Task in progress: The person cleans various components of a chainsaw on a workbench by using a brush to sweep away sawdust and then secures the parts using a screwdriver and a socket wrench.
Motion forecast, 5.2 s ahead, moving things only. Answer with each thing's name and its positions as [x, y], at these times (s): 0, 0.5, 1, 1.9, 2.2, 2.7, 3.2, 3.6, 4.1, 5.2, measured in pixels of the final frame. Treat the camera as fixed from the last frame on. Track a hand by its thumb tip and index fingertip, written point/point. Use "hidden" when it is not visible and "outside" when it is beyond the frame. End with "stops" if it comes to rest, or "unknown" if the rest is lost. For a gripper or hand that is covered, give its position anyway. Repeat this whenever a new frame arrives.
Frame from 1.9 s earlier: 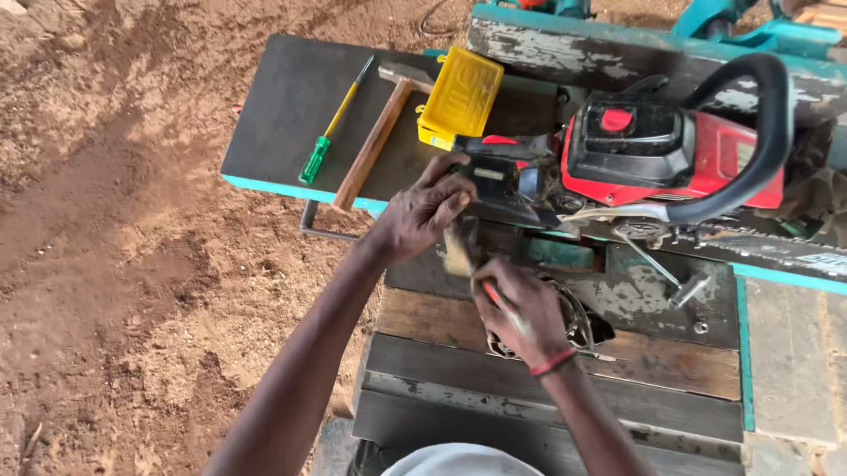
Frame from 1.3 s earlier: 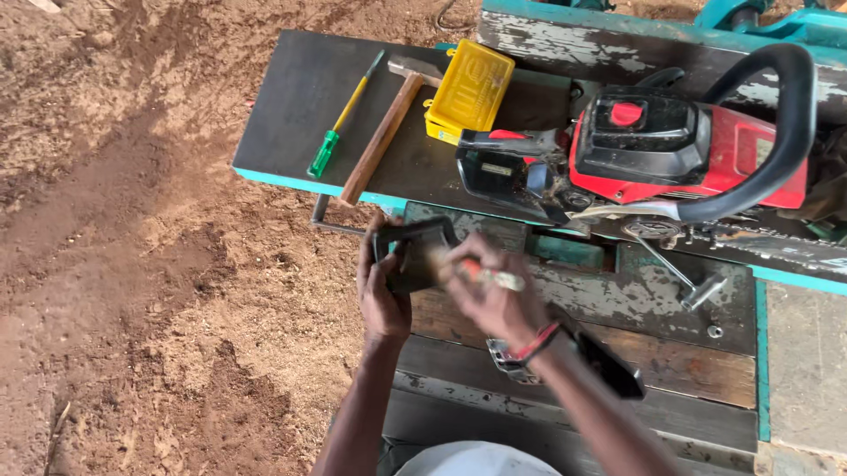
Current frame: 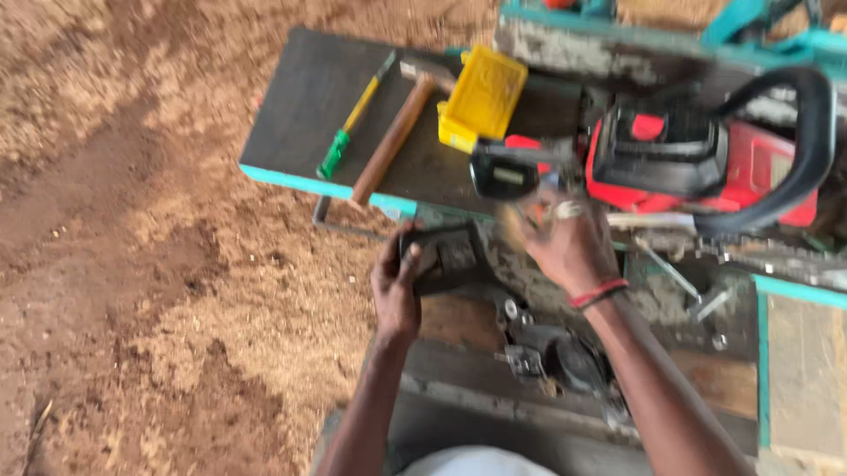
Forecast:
paint brush with red-marked handle: [540, 216] [524, 232] [480, 243] [581, 237] [601, 272] [605, 301] [636, 308] [570, 277] [596, 245] [579, 308]
black chainsaw clutch cover with hand guard: [508, 307] [512, 303] [512, 305] [505, 297] [505, 275] [522, 290] [450, 239] [446, 241] [439, 244] [443, 249]
left hand: [414, 250]/[407, 223] [410, 246]/[408, 223] [403, 240]/[410, 218] [415, 235]/[400, 202] [451, 222]/[441, 180] [501, 231]/[492, 206] [495, 242]/[494, 239] [484, 237]/[478, 236] [474, 239]/[470, 234] [473, 242]/[475, 236]
right hand: [513, 229]/[517, 230] [499, 239]/[511, 233] [475, 243]/[479, 235] [549, 252]/[553, 242] [588, 282]/[589, 268] [596, 298]/[579, 276] [637, 315]/[632, 289] [581, 270]/[573, 255] [560, 242]/[559, 233] [550, 313]/[557, 286]

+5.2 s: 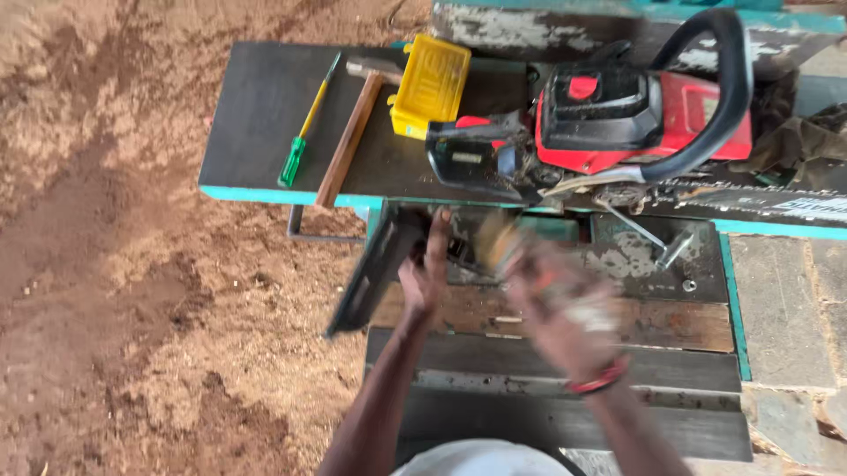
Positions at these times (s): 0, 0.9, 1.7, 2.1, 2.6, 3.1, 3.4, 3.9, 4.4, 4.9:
paint brush with red-marked handle: [536, 270] [512, 326] [581, 297] [558, 289] [566, 257] [535, 279] [538, 290] [546, 309] [537, 328] [550, 335]
black chainsaw clutch cover with hand guard: [413, 238] [411, 239] [419, 221] [422, 218] [429, 245] [427, 229] [435, 228] [438, 227] [432, 229] [426, 238]
left hand: [440, 227]/[443, 222] [441, 233]/[438, 217] [449, 208]/[442, 200] [449, 198]/[445, 209] [415, 233]/[416, 196] [401, 201]/[441, 166] [402, 204]/[451, 160] [408, 205]/[451, 154] [383, 207]/[434, 148] [396, 218]/[439, 148]
right hand: [510, 278]/[514, 252] [502, 324]/[496, 291] [597, 317]/[594, 280] [625, 284]/[594, 266] [556, 260]/[539, 248] [547, 282]/[528, 239] [537, 276]/[529, 230] [507, 303]/[507, 273] [508, 320]/[507, 286] [512, 317]/[513, 276]

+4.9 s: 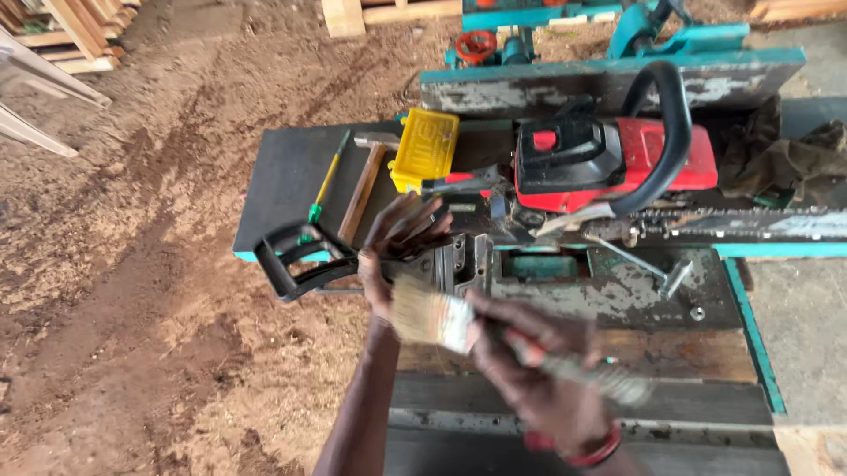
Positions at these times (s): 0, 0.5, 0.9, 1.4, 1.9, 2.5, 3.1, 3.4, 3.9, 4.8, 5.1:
paint brush with red-marked handle: [507, 341] [606, 274] [607, 257] [546, 300] [489, 223] [530, 235] [611, 142] [580, 240] [574, 269] [499, 302] [558, 270]
black chainsaw clutch cover with hand guard: [404, 267] [418, 279] [452, 272] [427, 251] [437, 237] [465, 190] [454, 239] [436, 240] [427, 212] [447, 231] [436, 235]
left hand: [370, 249]/[415, 191] [452, 307]/[475, 197] [503, 305]/[502, 256] [412, 238]/[420, 193] [375, 217]/[433, 188] [403, 242]/[454, 217] [410, 263]/[439, 224] [385, 254]/[434, 216] [372, 242]/[433, 212] [411, 252]/[446, 212] [412, 245]/[449, 225]
right hand: [473, 328]/[470, 291] [556, 271]/[556, 244] [612, 241]/[603, 223] [525, 297]/[521, 281] [466, 225]/[460, 187] [506, 234]/[500, 200] [588, 134]/[595, 112] [545, 222]/[550, 198] [537, 262]/[531, 233] [475, 295]/[474, 271] [526, 262]/[511, 239]

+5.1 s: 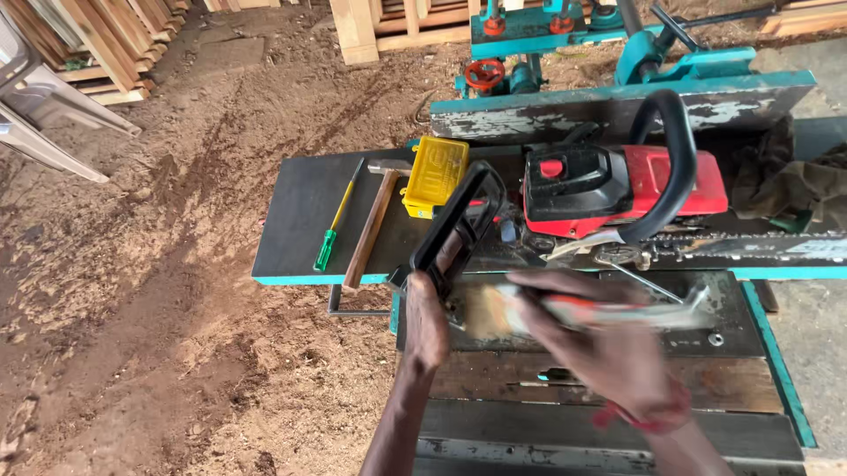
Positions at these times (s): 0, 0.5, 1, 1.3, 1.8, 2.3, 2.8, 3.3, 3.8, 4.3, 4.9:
paint brush with red-marked handle: [562, 308] [532, 332] [528, 292] [614, 213] [561, 244] [489, 325] [498, 346] [513, 277] [473, 292] [513, 261] [491, 265]
black chainsaw clutch cover with hand guard: [443, 264] [441, 252] [403, 264] [424, 277] [413, 278] [398, 260] [397, 280] [402, 302] [416, 316] [449, 320] [451, 325]
left hand: [419, 277]/[457, 253] [401, 272]/[436, 223] [360, 272]/[427, 238] [361, 276]/[424, 243] [351, 281]/[406, 239] [354, 279]/[414, 233] [322, 287]/[358, 246] [310, 297]/[344, 268] [322, 318]/[350, 301] [355, 323]/[373, 317] [357, 325]/[371, 320]
right hand: [530, 299]/[515, 276] [494, 334]/[488, 304] [501, 266]/[496, 244] [549, 190]/[552, 165] [517, 229]/[512, 210] [455, 313]/[464, 280] [475, 325]/[471, 293] [478, 271]/[478, 256] [459, 286]/[457, 279] [481, 266]/[484, 258] [463, 278]/[466, 271]

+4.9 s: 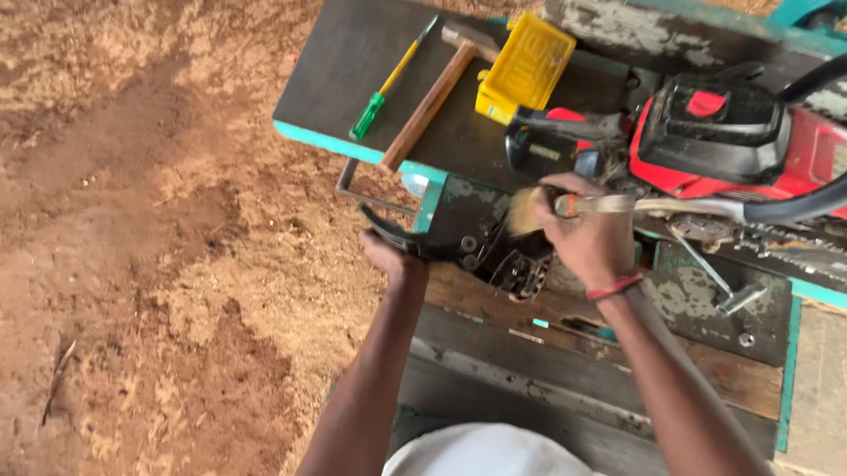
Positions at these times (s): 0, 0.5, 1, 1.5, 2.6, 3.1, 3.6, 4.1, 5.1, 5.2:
paint brush with red-marked handle: [566, 206] [491, 271] [503, 280] [600, 212] [563, 309] [704, 295] [571, 263] [587, 262] [713, 294] [724, 286]
black chainsaw clutch cover with hand guard: [468, 251] [469, 240] [472, 240] [477, 250] [474, 248] [475, 246] [470, 224] [488, 233] [503, 238] [508, 237]
left hand: [368, 226]/[385, 225] [371, 223]/[388, 214] [375, 223]/[392, 216] [374, 224]/[392, 221] [371, 225]/[388, 220] [388, 268]/[379, 250] [549, 293]/[508, 208] [539, 305]/[515, 209] [529, 300]/[537, 219] [551, 282]/[541, 217]
right hand: [528, 212]/[532, 205] [483, 247]/[486, 241] [476, 275]/[476, 266] [558, 221]/[561, 216] [572, 291]/[572, 270] [663, 273]/[667, 262] [599, 234]/[598, 218] [582, 259]/[566, 227] [673, 285]/[671, 268] [686, 272]/[682, 256]

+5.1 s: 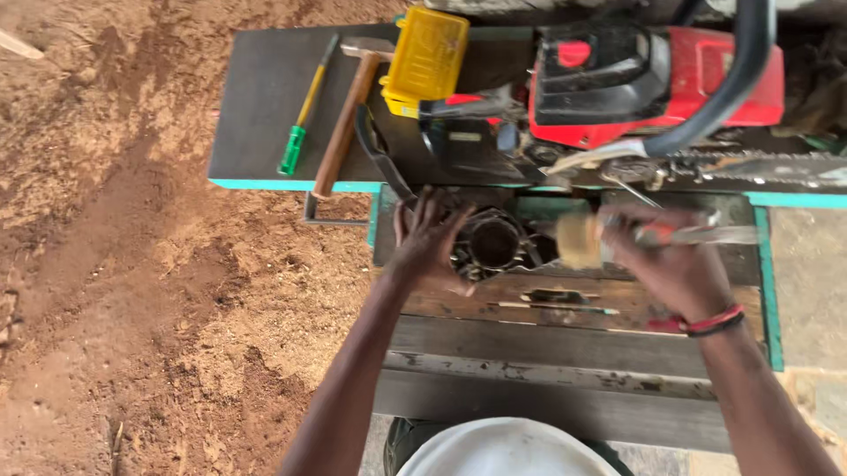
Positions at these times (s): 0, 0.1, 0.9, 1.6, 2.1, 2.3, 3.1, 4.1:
paint brush with red-marked handle: [642, 235] [652, 225] [558, 227] [559, 207] [553, 254] [586, 228] [606, 209] [597, 250]
black chainsaw clutch cover with hand guard: [450, 227] [454, 226] [433, 208] [439, 211] [439, 206] [443, 204] [446, 204] [441, 210]
left hand: [482, 283]/[470, 203] [497, 260]/[474, 199] [490, 208]/[486, 201] [492, 209]/[484, 205] [501, 211]/[489, 202] [504, 213]/[492, 205] [507, 211]/[494, 203] [511, 217]/[492, 189]
right hand: [602, 236]/[599, 219] [611, 220]/[607, 204] [538, 224]/[534, 206] [543, 215]/[538, 198] [542, 253]/[542, 243] [559, 235]/[556, 234] [565, 222]/[558, 205] [587, 239]/[582, 227]

